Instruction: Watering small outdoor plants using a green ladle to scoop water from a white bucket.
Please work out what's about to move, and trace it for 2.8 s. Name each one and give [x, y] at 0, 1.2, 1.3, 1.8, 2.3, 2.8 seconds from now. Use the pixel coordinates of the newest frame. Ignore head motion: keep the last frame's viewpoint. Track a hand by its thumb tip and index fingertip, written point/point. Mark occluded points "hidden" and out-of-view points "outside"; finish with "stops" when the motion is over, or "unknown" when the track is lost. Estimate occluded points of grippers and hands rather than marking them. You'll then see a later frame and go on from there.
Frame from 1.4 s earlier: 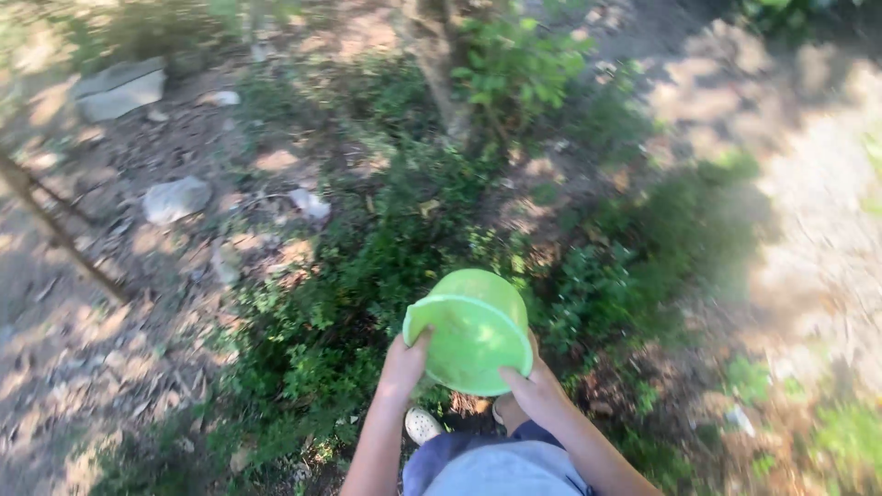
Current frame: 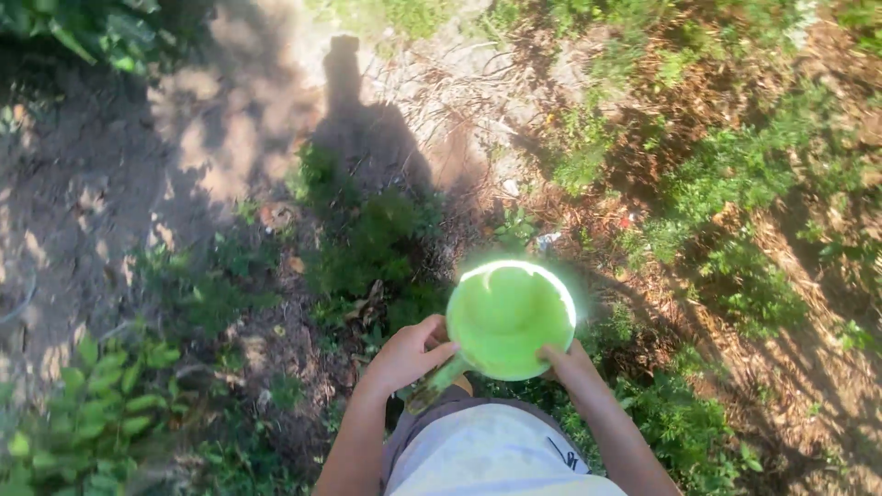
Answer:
green plastic ladle: [510, 320] [656, 49] [701, 40] [809, 127] outside outside
left hand: [456, 347]/[452, 329] [618, 66]/[609, 71] [668, 48]/[661, 49] [780, 91]/[770, 89] outside outside
right hand: [541, 349]/[544, 332] [697, 73]/[710, 64] [735, 63]/[743, 59] [797, 155]/[783, 169] outside outside

